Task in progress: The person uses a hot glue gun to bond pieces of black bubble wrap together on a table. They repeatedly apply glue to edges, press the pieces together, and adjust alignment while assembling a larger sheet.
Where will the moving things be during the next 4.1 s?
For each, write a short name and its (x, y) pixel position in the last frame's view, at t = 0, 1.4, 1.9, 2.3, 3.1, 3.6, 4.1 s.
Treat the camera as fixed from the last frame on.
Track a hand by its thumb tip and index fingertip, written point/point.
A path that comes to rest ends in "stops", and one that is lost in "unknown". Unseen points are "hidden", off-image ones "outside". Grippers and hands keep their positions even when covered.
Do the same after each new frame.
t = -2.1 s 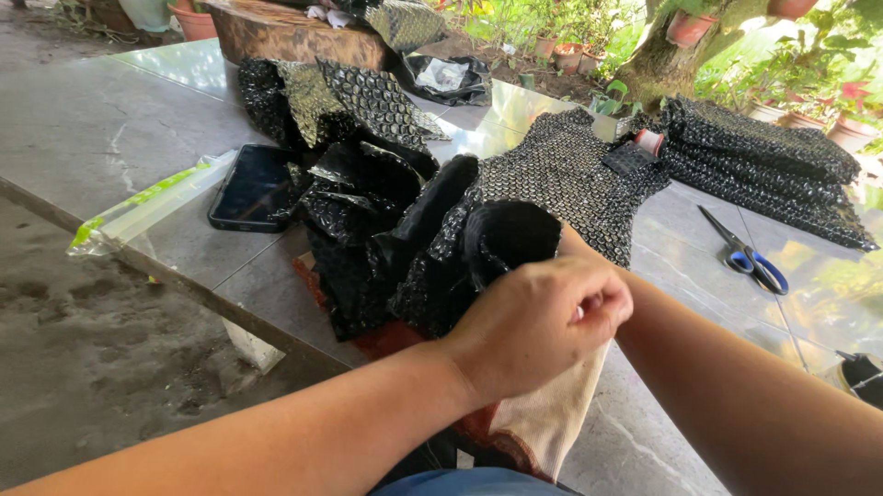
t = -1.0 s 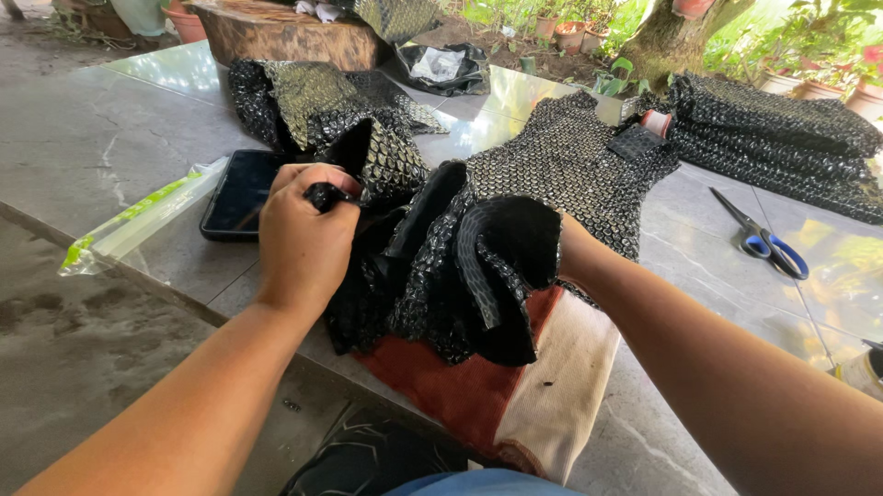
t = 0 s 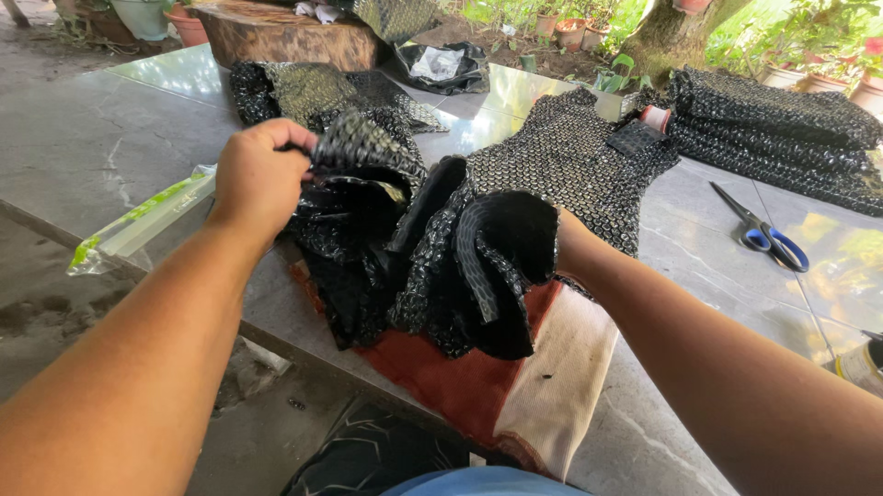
small folded black bubble wrap piece: (497, 273) (494, 315) (492, 321) (493, 316) (489, 337) (474, 291) (456, 282)
large ruffled black bubble wrap sheet: (362, 214) (354, 179) stops
left hand: (304, 161)/(320, 150) (594, 203)/(589, 196) (556, 270)/(513, 289) (502, 237)/(494, 231) (498, 262)/(486, 255) (500, 224)/(481, 215) (476, 233)/(460, 219)
right hand: (496, 222)/(479, 222) (508, 229)/(493, 226) (520, 247)/(508, 247) (529, 251)/(517, 245) (536, 256)/(525, 254) (548, 251)/(535, 228) (515, 273)/(502, 227)

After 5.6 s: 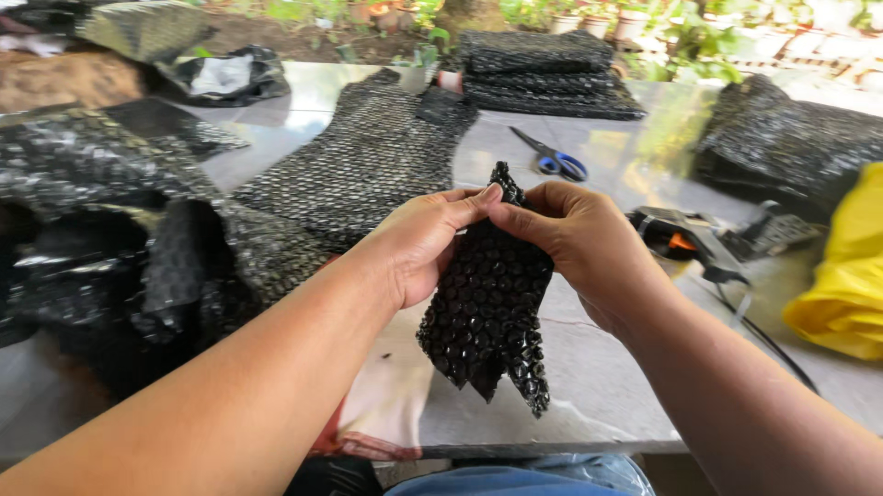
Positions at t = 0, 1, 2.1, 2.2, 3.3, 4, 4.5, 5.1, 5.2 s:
small folded black bubble wrap piece: (490, 296) (488, 290) (479, 282) (477, 282) (497, 306) stops
black hot glue gun with orange trigger: (683, 234) (667, 174) (633, 188) (635, 187) (656, 165) (657, 165) (674, 173) (685, 210) (677, 217)
left hand: (494, 187)/(513, 202) (525, 198)/(551, 224) (522, 189)/(546, 209) (519, 189)/(544, 211) (543, 206)/(557, 247) (555, 209)/(552, 244) (545, 208)/(549, 246) (530, 207)/(534, 242) (529, 203)/(531, 237)
right hand: (504, 207)/(502, 221) (692, 190)/(677, 181) (658, 216)/(647, 194) (653, 215)/(646, 189) (679, 200)/(675, 151) (682, 202)/(682, 150) (691, 199)/(683, 175) (727, 201)/(723, 207) (725, 212)/(730, 221)

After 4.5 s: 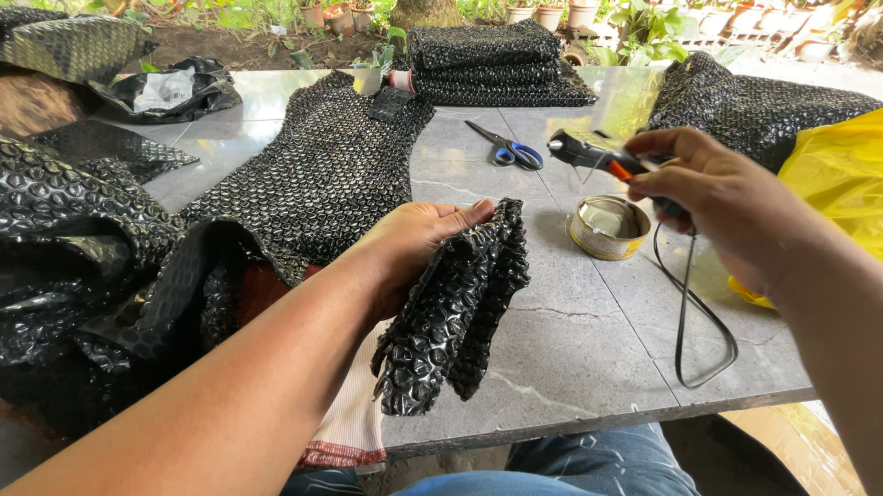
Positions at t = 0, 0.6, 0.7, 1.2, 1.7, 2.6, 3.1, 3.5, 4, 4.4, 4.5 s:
small folded black bubble wrap piece: (455, 306) (450, 307) (457, 304) (487, 283) (496, 287) (484, 308) (485, 310) (460, 305) stops
black hot glue gun with orange trigger: (610, 158) (633, 193) (627, 200) (625, 205) (621, 217) stops
left hand: (489, 203)/(500, 240) (475, 203)/(485, 237) (474, 199)/(482, 232) (473, 175)/(492, 185) (477, 167)/(491, 179) (482, 182)/(452, 149) (487, 212)/(462, 175) (460, 212)/(432, 177) stops
right hand: (632, 183)/(625, 160) (673, 181)/(671, 187) (673, 192)/(679, 200) (580, 165)/(567, 182) (490, 182)/(492, 188) (484, 172)/(477, 181) (478, 168)/(485, 180) (512, 128)/(501, 149) (504, 139)/(503, 177) (496, 152)/(507, 193) (489, 164)/(497, 196)

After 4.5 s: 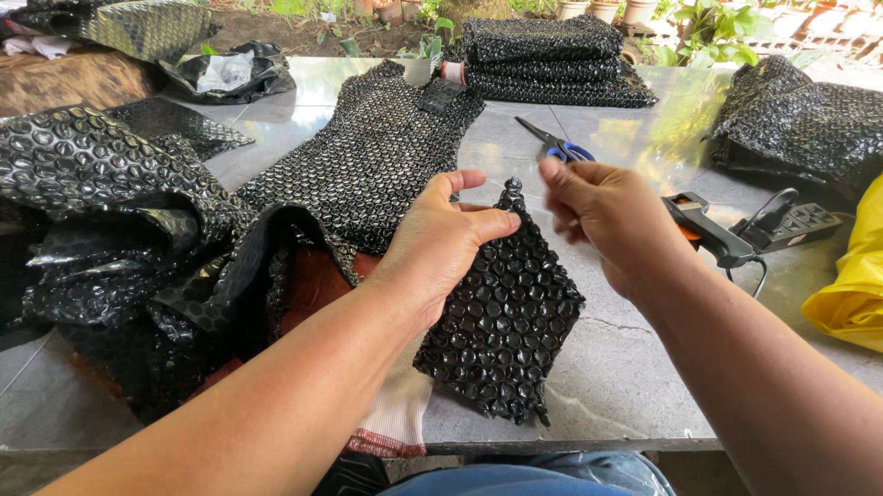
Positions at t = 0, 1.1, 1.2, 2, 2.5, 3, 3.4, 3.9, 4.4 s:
small folded black bubble wrap piece: (502, 306) (503, 311) (506, 308) (522, 297) (542, 319) (543, 323) (531, 317) stops
black hot glue gun with orange trigger: (698, 226) (698, 226) (698, 226) (698, 226) (698, 226) (726, 169) (697, 176) (658, 184) (648, 187)
left hand: (516, 218)/(486, 179) (531, 218)/(498, 167) (530, 199)/(501, 165) (491, 168)/(512, 182) (524, 230)/(531, 250) (526, 233)/(532, 255) (521, 230)/(523, 250) stops
right hand: (550, 165)/(554, 198) (549, 178)/(542, 212) (547, 178)/(542, 205) (564, 194)/(561, 193) (679, 199)/(703, 186) (699, 198)/(731, 157) (654, 172)/(625, 189) (618, 178)/(602, 193) (612, 185)/(600, 197)

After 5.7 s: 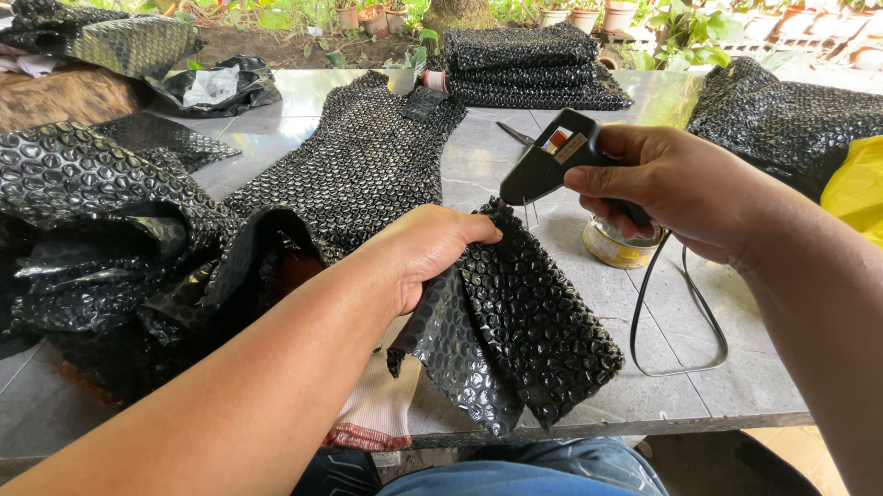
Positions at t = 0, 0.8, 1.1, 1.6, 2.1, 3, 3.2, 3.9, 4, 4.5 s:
small folded black bubble wrap piece: (505, 317) (502, 313) (503, 312) (512, 314) (515, 311) (511, 323) (511, 327) (509, 330) stops
black hot glue gun with orange trigger: (563, 158) (639, 195) (639, 218) stops
left hand: (499, 234)/(493, 249) (492, 230)/(483, 244) (493, 228)/(487, 244) (498, 228)/(499, 239) (493, 217)/(486, 215) (504, 206)/(501, 218) (501, 205)/(502, 218) (497, 185)/(488, 196) (459, 153)/(461, 188) (460, 165)/(473, 210)
right hand: (570, 177)/(567, 186) (640, 195)/(665, 197) (630, 190)/(689, 141) (526, 218)/(509, 220) (513, 220)/(512, 217) (511, 214)/(512, 217) (503, 229)/(501, 220) (499, 240)/(499, 221) (501, 241)/(503, 221) (496, 246)/(498, 223)

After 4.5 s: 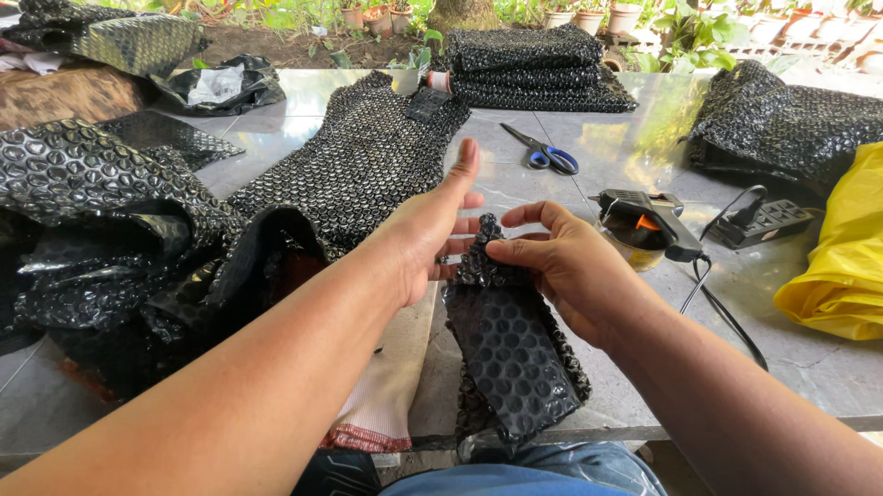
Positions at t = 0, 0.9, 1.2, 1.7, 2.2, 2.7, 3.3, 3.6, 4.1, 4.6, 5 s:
small folded black bubble wrap piece: (510, 331) (466, 316) (448, 310) (492, 314) (502, 325) (459, 314) (448, 307) (453, 311) (458, 313) (461, 314) (439, 313)
left hand: (464, 163)/(477, 208) (476, 265)/(480, 254) (437, 213)/(422, 235) (430, 235)/(429, 232) (457, 281)/(449, 253) (497, 223)/(457, 188) (466, 228)/(444, 166) (486, 212)/(443, 160) (471, 205)/(447, 148) (469, 205)/(437, 154) (442, 224)/(441, 208)
right hand: (499, 244)/(502, 221) (515, 214)/(510, 232) (522, 224)/(512, 244) (519, 222)/(520, 249) (516, 247)/(508, 257) (499, 226)/(507, 211) (504, 203)/(493, 211) (504, 200)/(497, 199) (504, 198)/(504, 198) (497, 195)/(492, 200) (503, 201)/(495, 206)

